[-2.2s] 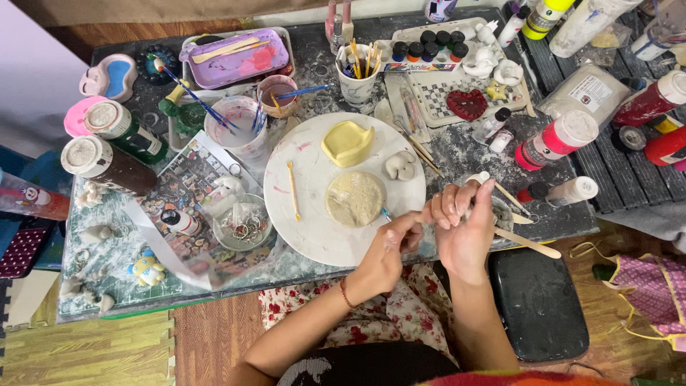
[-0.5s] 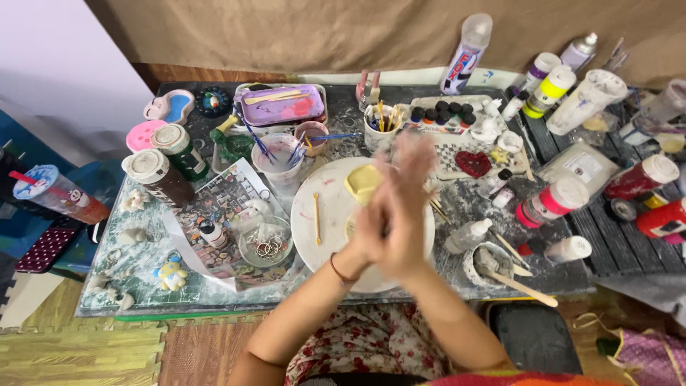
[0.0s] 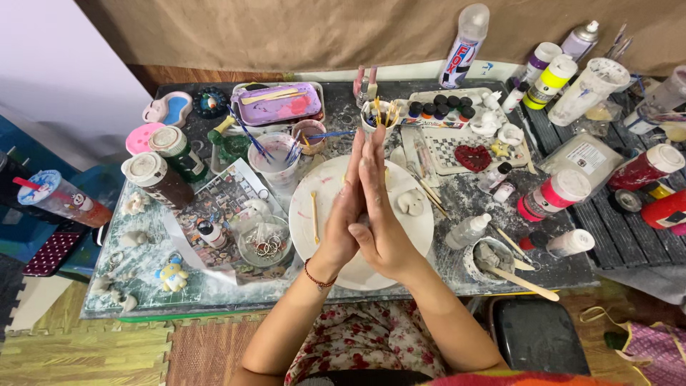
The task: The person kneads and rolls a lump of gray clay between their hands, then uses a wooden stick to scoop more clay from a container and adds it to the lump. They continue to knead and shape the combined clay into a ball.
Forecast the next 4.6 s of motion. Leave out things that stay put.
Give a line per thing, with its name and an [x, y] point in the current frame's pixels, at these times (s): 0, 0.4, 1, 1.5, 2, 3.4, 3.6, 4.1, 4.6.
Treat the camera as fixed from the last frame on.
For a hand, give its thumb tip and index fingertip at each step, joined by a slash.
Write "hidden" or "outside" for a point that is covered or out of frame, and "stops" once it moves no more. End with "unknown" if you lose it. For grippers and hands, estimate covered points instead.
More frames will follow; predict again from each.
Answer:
smooth gray clay lump: hidden [387, 230] hidden hidden [348, 218] [382, 220] [382, 229] [376, 234] [371, 238]
left hand: [347, 183]/[359, 132] [376, 209]/[397, 171] [301, 212]/[342, 127] [349, 176]/[385, 154] [299, 171]/[335, 118] [347, 184]/[381, 130] [367, 196]/[391, 149] [343, 175]/[370, 117] [321, 191]/[355, 137]
right hand: [354, 229]/[367, 166] [387, 221]/[412, 146] [327, 251]/[317, 189] [349, 198]/[355, 124] [360, 225]/[359, 153] [406, 219]/[389, 158] [406, 220]/[389, 158] [371, 226]/[386, 165] [355, 242]/[362, 173]

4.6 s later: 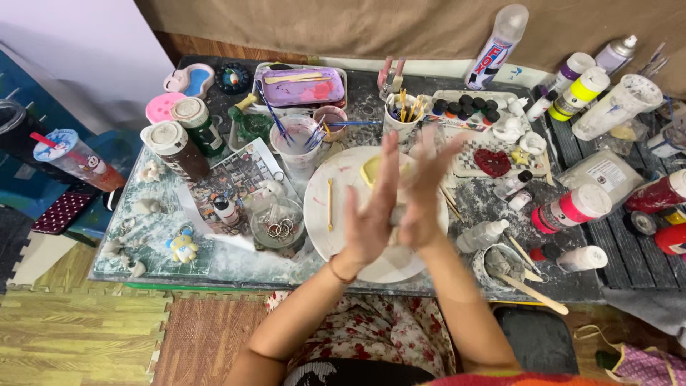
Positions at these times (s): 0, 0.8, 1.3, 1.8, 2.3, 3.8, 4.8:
smooth gray clay lump: [394, 235] [395, 231] [395, 234] [408, 229] [420, 225] hidden [393, 240]
left hand: [348, 182]/[385, 131] [358, 222]/[374, 144] [370, 180]/[398, 127] [393, 177]/[418, 140] [397, 185]/[422, 141] [360, 209]/[368, 136] [381, 210]/[396, 157]
right hand: [378, 237]/[393, 168] [410, 252]/[448, 180] [389, 306]/[400, 233] [395, 281]/[456, 195] [414, 270]/[479, 181] [426, 305]/[441, 215] [414, 257]/[411, 174]

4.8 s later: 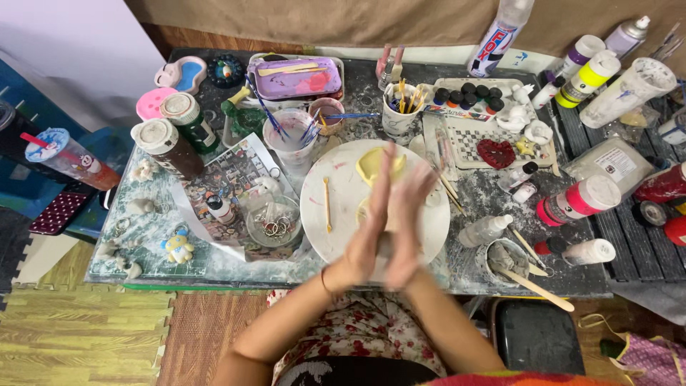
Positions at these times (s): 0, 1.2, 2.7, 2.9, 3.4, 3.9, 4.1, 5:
smooth gray clay lump: [385, 246] [401, 248] [392, 247] [390, 241] [396, 238] [450, 262] [462, 269] hidden
crumpled clay-covered wad: hidden hidden hidden hidden hidden hidden [509, 255] [477, 270]
left hand: [372, 215]/[388, 157] [394, 221]/[394, 162] [374, 224]/[388, 166] [377, 214]/[388, 165] [393, 204]/[420, 220] [465, 264]/[478, 255] [477, 276]/[486, 255] [477, 274]/[491, 244]
right hand: [407, 264]/[403, 176] [453, 223]/[481, 162] [398, 250]/[404, 180] [392, 236]/[407, 172] [497, 247]/[502, 226] [507, 263]/[520, 255] [521, 264]/[533, 255] [510, 291]/[497, 281]

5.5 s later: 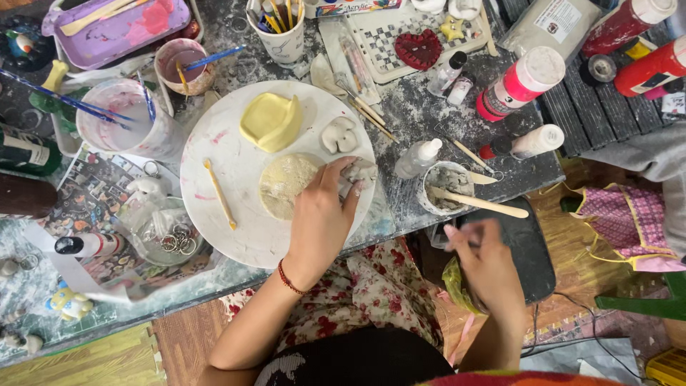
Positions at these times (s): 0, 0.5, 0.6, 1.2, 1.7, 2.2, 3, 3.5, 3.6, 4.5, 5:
flat wooden stick: [481, 204] [481, 204] [481, 204] [491, 209] [474, 200] [484, 179] [473, 195] [509, 202] [512, 205] [523, 226] [519, 238]
small rough gray clay piece: hidden hidden hidden hidden hidden hidden [450, 203] [453, 196] [455, 199] [488, 224] [482, 242]
left hand: [360, 187]/[348, 162] [396, 221]/[394, 184] [423, 240]/[416, 201] [446, 226]/[416, 167] [445, 232]/[417, 175] [443, 231]/[417, 175] [442, 229]/[417, 172] [443, 234]/[413, 175] [443, 241]/[412, 179] [416, 222]/[439, 220] [427, 228]/[440, 233]
right hand: [449, 232]/[466, 229] [446, 221]/[476, 182] [446, 224]/[472, 181] [495, 214]/[500, 221] [488, 209]/[485, 211] [495, 161]/[486, 173] [482, 178]/[475, 189] [543, 192]/[515, 199] [553, 196]/[522, 202] [570, 225]/[538, 224] [572, 236]/[535, 235]

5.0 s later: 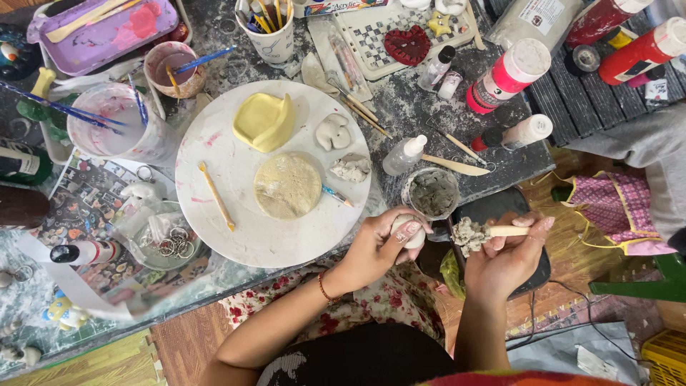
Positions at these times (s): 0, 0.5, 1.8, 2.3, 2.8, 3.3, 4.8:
smooth gray clay lump: [408, 232] [415, 231] [402, 201] [394, 196] [406, 200] [406, 202] [412, 204]
flat wooden stick: [504, 231] [476, 229] [464, 200] stops
small rough gray clay piece: [468, 236] [422, 224] [394, 227] [390, 225] [397, 229] [397, 241] [436, 225]
left hand: [414, 226]/[427, 230] [388, 205]/[431, 230] [395, 186]/[410, 193] [386, 182]/[403, 186] [393, 191]/[415, 186] [384, 197]/[417, 187] [412, 206]/[423, 193]
right hand: [554, 225]/[519, 227] [517, 230]/[492, 230] [413, 259]/[434, 244] [392, 252]/[398, 239] [397, 246]/[412, 222] [398, 247]/[406, 235] [426, 229]/[432, 217]

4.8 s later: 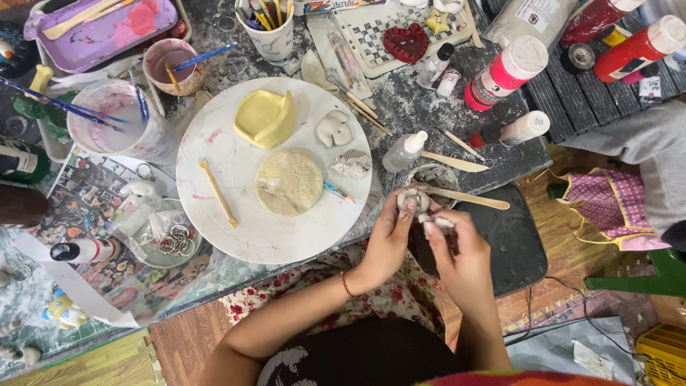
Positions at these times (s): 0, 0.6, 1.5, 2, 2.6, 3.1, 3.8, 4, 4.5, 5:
smooth gray clay lump: [413, 202] [416, 205] [420, 216] [421, 213] [426, 213] [402, 218] [253, 221] [177, 206] outside outside
left hand: [412, 204]/[423, 191] [416, 208]/[424, 199] [419, 211]/[431, 213] [419, 211]/[425, 200] [426, 216]/[435, 199] [397, 222]/[396, 205] [228, 214]/[227, 206] [150, 220]/[151, 198] outside outside
right hand: [426, 226]/[433, 215] [433, 221]/[441, 217] [433, 211]/[451, 215] [449, 208]/[449, 209] [431, 216]/[454, 205] [400, 222]/[406, 202] [245, 221]/[252, 208] [177, 205]/[182, 161] outside outside

